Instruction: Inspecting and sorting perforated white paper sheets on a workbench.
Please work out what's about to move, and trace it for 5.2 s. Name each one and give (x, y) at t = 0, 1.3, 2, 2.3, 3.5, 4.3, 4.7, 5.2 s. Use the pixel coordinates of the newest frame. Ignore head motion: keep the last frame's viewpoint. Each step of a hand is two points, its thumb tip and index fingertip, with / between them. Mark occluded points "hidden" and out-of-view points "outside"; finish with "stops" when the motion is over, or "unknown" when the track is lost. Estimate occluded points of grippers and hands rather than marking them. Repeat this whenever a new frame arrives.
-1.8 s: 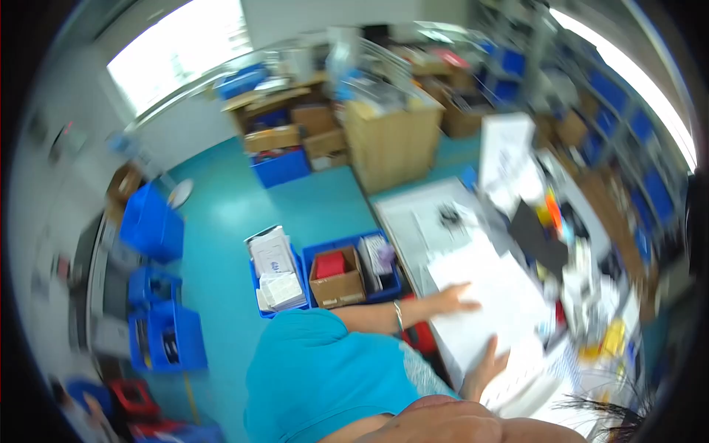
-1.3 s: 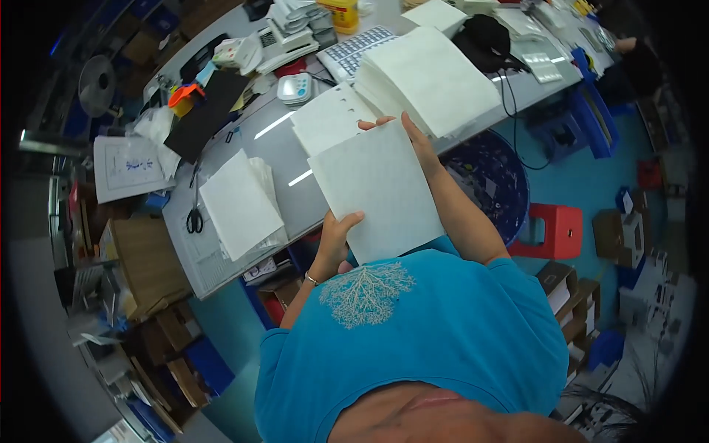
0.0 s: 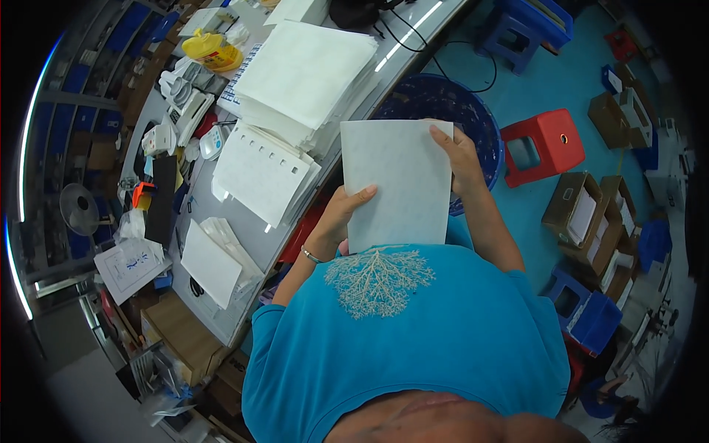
white paper sheet with square perforations: (398, 184) (332, 205) (315, 211) (340, 206) (383, 191) (373, 191) (376, 194) (374, 184)
left hand: (373, 186)/(378, 180) (306, 216)/(310, 189) (298, 205)/(308, 193) (321, 201)/(326, 189) (361, 189)/(361, 185) (351, 185)/(353, 182) (353, 191)/(351, 187) (351, 177)/(352, 171)
right hand: (438, 126)/(421, 126) (323, 174)/(329, 157) (351, 130)/(321, 143) (390, 135)/(363, 141) (429, 152)/(419, 144) (412, 175)/(407, 168) (405, 181)/(412, 165) (413, 192)/(407, 177)

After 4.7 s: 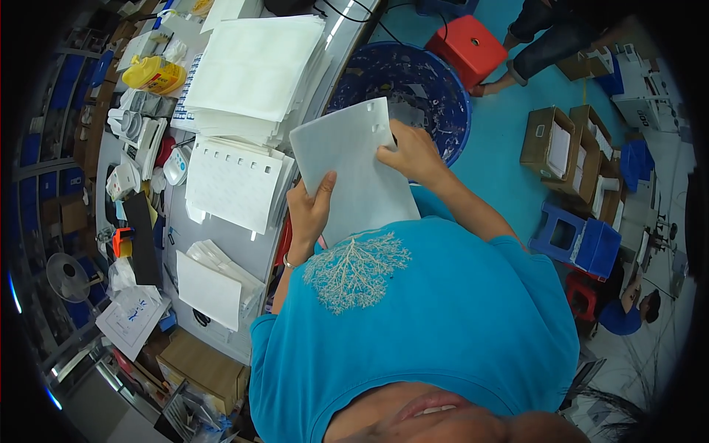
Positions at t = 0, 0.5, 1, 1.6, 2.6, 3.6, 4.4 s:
white paper sheet with square perforations: (357, 172) (353, 162) (357, 163) (352, 160) (347, 151) (368, 143) (391, 137)
left hand: (333, 175)/(329, 171) (327, 160)/(325, 154) (334, 166)/(332, 163) (331, 163)/(329, 158) (322, 159)/(318, 149) (340, 149)/(337, 144) (375, 147)/(369, 144)
right hand: (384, 151)/(386, 133) (395, 161)/(385, 147) (395, 166)/(390, 148) (395, 180)/(394, 165) (406, 147)/(388, 151) (414, 177)/(402, 174) (439, 167)/(427, 164)

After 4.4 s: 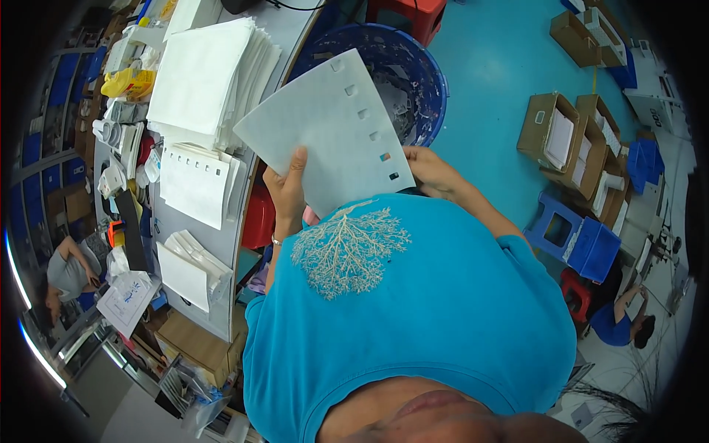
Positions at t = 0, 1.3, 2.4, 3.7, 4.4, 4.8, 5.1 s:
white paper sheet with square perforations: (328, 134) (333, 136) (337, 150) (194, 201) (194, 168) stops
left hand: (301, 149)/(302, 143) (297, 141)/(302, 135) (300, 154)/(304, 147) (177, 220)/(171, 216) (197, 285)/(191, 296) (201, 288)/(191, 292) (195, 293)/(193, 294)
right hand: (386, 163)/(376, 159) (373, 128)/(360, 126) (374, 118)/(362, 111) (375, 100)/(369, 99) (201, 243)/(202, 236) (205, 259)/(204, 253) (205, 261)/(204, 256)

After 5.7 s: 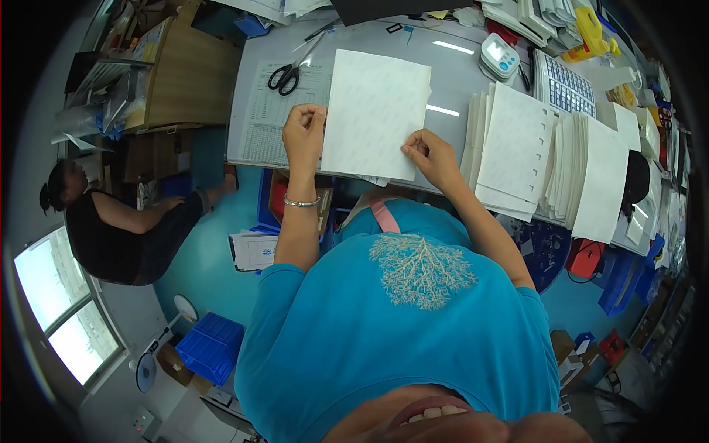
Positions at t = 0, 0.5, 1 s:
plain white paper sheet: (374, 114) (382, 108) (401, 209)
left hand: (325, 109)/(323, 109) (340, 106)/(340, 98) (385, 209)/(381, 194)
right hand: (407, 149)/(412, 146) (434, 129)/(441, 123) (444, 184)/(441, 171)

